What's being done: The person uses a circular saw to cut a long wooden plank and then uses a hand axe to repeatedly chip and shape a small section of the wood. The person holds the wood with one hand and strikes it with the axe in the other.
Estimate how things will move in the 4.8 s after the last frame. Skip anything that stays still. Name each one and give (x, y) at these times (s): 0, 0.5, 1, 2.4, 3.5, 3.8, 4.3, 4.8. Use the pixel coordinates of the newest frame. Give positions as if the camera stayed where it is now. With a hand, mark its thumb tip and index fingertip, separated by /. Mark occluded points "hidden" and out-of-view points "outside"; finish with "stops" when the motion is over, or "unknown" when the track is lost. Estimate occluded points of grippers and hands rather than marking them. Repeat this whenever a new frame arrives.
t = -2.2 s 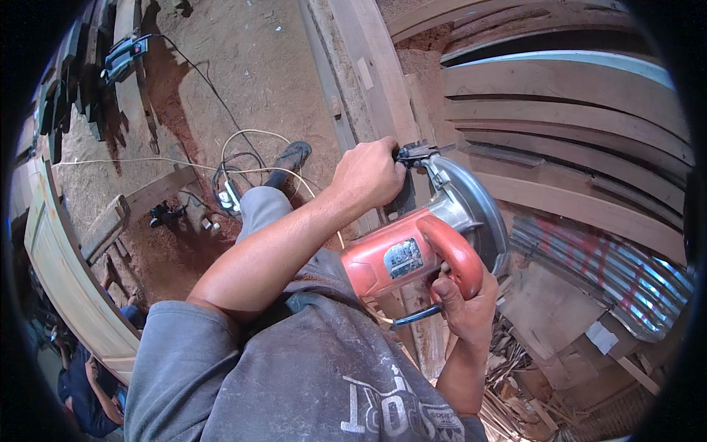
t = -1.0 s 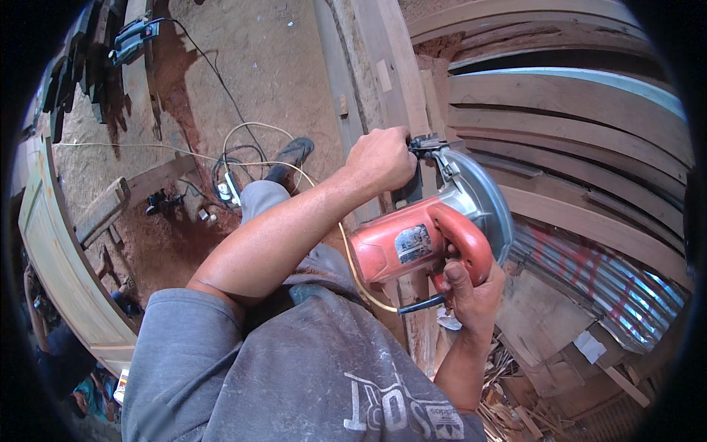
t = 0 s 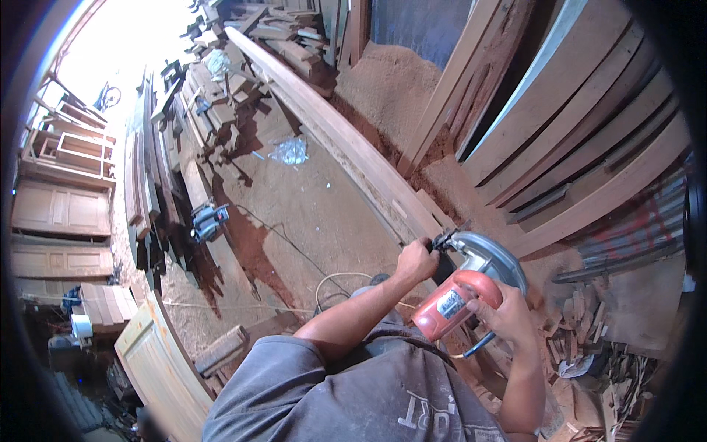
red circular saw: (470, 287) (469, 284) (457, 277) (502, 405) (263, 228) (234, 216) (199, 145) (219, 131)
wood and metal saw guide fence: (442, 232) (441, 217) hidden (540, 332) (218, 216) (198, 215) (172, 152) (196, 140)
left hand: (435, 251)/(428, 244) (433, 251)/(426, 244) (430, 245)/(427, 243) (487, 365)/(494, 355) (255, 241)/(257, 248) (230, 234)/(230, 236) (186, 174)/(189, 182) (199, 157)/(201, 162)
right hand: (470, 306)/(477, 289) (469, 306)/(476, 289) (459, 300)/(469, 288) (478, 438)/(497, 428) (239, 269)/(258, 243) (209, 245)/(225, 223) (198, 156)/(209, 146) (229, 135)/(223, 136)

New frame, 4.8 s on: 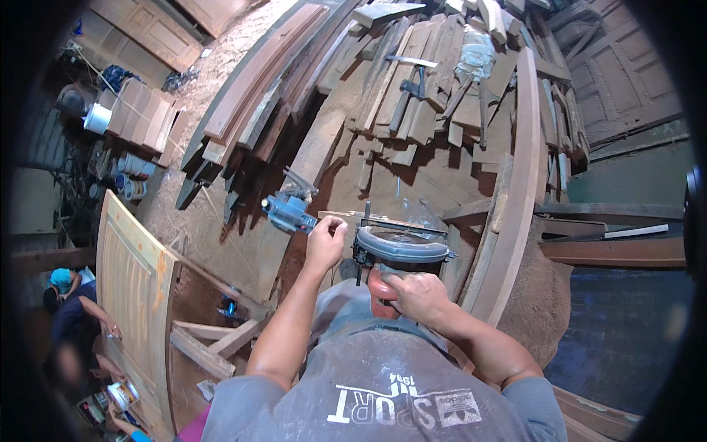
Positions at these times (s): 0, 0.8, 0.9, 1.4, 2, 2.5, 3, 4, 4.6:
red circular saw: (395, 260) (372, 250) (367, 246) (359, 259) (369, 254) (394, 241) (401, 222) (393, 211) (393, 211)
wood and metal saw guide fence: (365, 217) (358, 191) (350, 186) (331, 209) (354, 200) (309, 153) (310, 155) (311, 148) (311, 148)
chisel with frayed handle: (421, 82) (421, 82) (421, 82) (421, 82) (421, 82) (421, 82) (421, 82) (425, 80) (394, 118)
left hand: (345, 225)/(341, 226) (353, 183)/(348, 182) (343, 177)/(338, 174) (341, 257)/(331, 250) (352, 183)/(336, 191) (290, 142)/(305, 150) (295, 150)/(302, 164) (323, 239)/(320, 238) (344, 197)/(346, 197)
right hand: (395, 298)/(390, 282) (376, 302)/(368, 283) (373, 296)/(365, 280) (366, 288)/(367, 268) (373, 300)/(373, 288) (388, 261)/(392, 254) (389, 230)/(398, 226) (424, 87)/(432, 84) (395, 111)/(396, 114)

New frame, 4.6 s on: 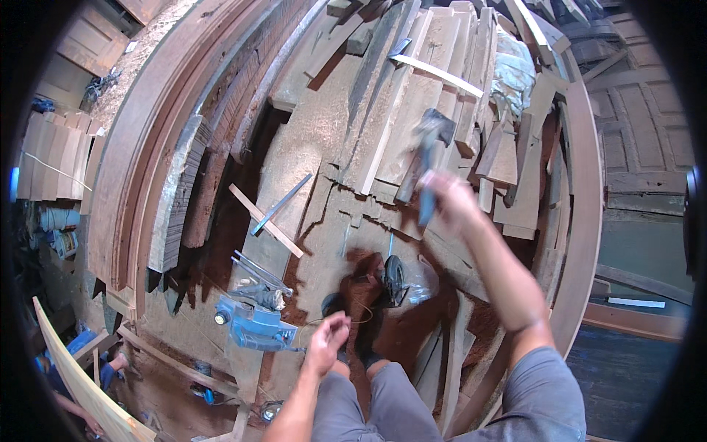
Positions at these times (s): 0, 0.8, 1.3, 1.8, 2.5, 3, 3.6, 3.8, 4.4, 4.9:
hand axe with wooden handle: (433, 135) (468, 333) outside outside outside outside outside outside outside outside
chisel with frayed handle: (426, 193) (309, 380) (522, 388) (541, 367) (498, 370) (514, 375) (507, 408) (495, 378) (501, 378) (488, 384)
long wooden plank: (585, 227) (585, 227) (585, 227) (472, 420) (450, 414) (473, 417) (462, 434) (423, 421) (403, 420) (405, 432)
left hand: (345, 329)/(343, 316) (312, 379)/(306, 372) (511, 397)/(503, 377) (532, 376)/(525, 361) (508, 368)/(498, 354) (518, 370)/(511, 364) (490, 404)/(517, 394) (483, 378)/(504, 369) (489, 380)/(508, 372) (479, 379)/(498, 380)
right hand: (425, 176)/(425, 179) (442, 362)/(439, 351) outside outside outside outside outside outside outside outside

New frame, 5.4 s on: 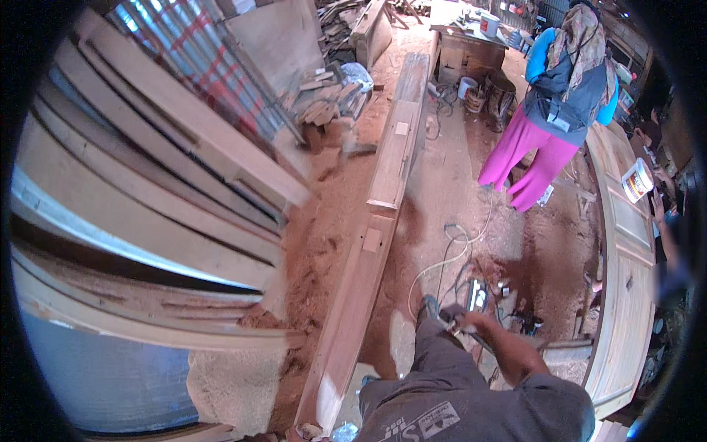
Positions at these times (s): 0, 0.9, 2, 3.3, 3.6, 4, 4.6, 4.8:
hand axe with wooden handle: (453, 318) (482, 283) (458, 157) (480, 144) (469, 98) (446, 8) (443, 0) (424, 16)
chisel with frayed handle: (308, 432) (345, 270) (342, 179) (417, 34) (418, 34) (416, 39) stops
long wooden plank: (353, 304) (381, 170) (424, 48) stops
left hand: (327, 438)/(314, 430) (366, 281)/(335, 268) (360, 171)/(335, 178) (429, 32)/(425, 39) (429, 32)/(427, 38) (429, 37)/(426, 40) (429, 45)/(426, 46) (428, 42)/(426, 35)
right hand: (451, 325)/(453, 327) (477, 294)/(481, 292) (458, 161)/(464, 164) (482, 146)/(486, 149) (470, 100)/(475, 106) (448, 14)/(446, 17) (434, 10)/(434, 10) (433, 22)/(436, 22)

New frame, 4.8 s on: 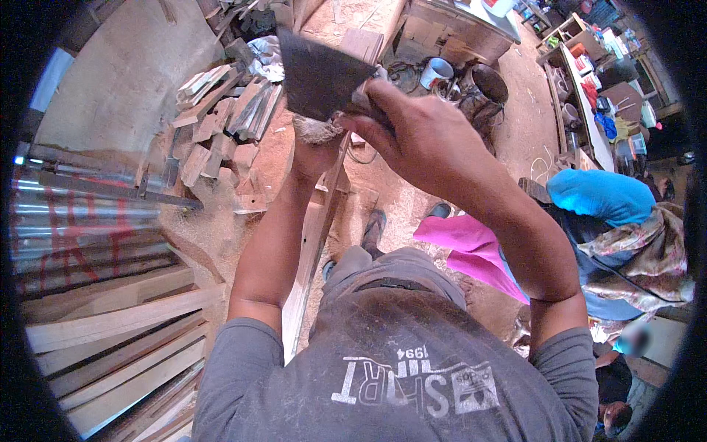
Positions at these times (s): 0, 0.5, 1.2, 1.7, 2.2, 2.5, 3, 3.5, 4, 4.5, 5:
hand axe with wooden handle: (329, 84) (393, 116) (451, 160) (497, 7) (335, 86) (399, 76) (460, 137) (440, 113) (357, 66) (337, 78) (424, 69)
chisel with frayed handle: (317, 129) (286, 95) (328, 96) (324, 108) (325, 122) (290, 91) (321, 87) (315, 87) (333, 109) (325, 95) (317, 82)
left hand: (351, 119)/(349, 94) (311, 86)/(308, 95) (365, 94)/(349, 108) (356, 103)/(345, 118) (354, 111)/(349, 112) (318, 77)/(312, 91) (359, 82)/(344, 95) (353, 81)/(336, 97) (365, 100)/(365, 95) (356, 100)/(351, 93) (350, 77)/(341, 84)
right hand: (356, 126)/(373, 104) (396, 163)/(406, 151) (444, 191)/(447, 197) (434, 55)/(421, 43) (365, 123)/(390, 111) (390, 126)/(398, 121) (448, 170)/(448, 177) (431, 156)/(433, 160) (388, 110)/(394, 95) (364, 102)/(382, 91) (408, 108)/(421, 113)

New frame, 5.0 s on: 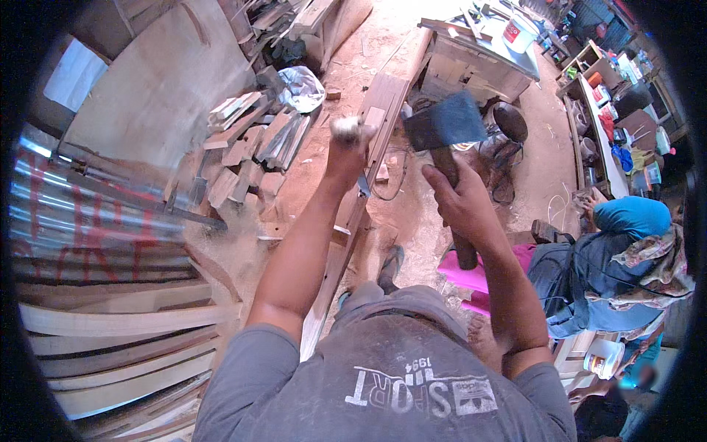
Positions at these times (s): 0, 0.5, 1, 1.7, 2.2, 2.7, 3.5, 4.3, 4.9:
hand axe with wooden handle: (444, 128) (467, 219) (467, 234) (456, 236) (452, 236) (454, 177) (399, 89) (293, 51) (424, 113)
chisel with frayed handle: (346, 131) (323, 143) (347, 133) (352, 137) (357, 139) (350, 140) (342, 167) (343, 170) (358, 150)
left hand: (376, 128)/(368, 134) (357, 141)/(350, 154) (378, 119)/(367, 132) (388, 136)/(371, 150) (392, 141)/(375, 147) (378, 151)/(381, 138) (372, 159)/(367, 166) (371, 165)/(363, 157) (374, 146)/(374, 153)
right hand: (427, 167)/(439, 170) (454, 238)/(459, 252) (453, 253)/(458, 263) (444, 261)/(448, 269) (441, 261)/(446, 272) (444, 214)/(450, 217) (366, 171)/(375, 154) (310, 164)/(344, 134) (401, 155)/(410, 166)

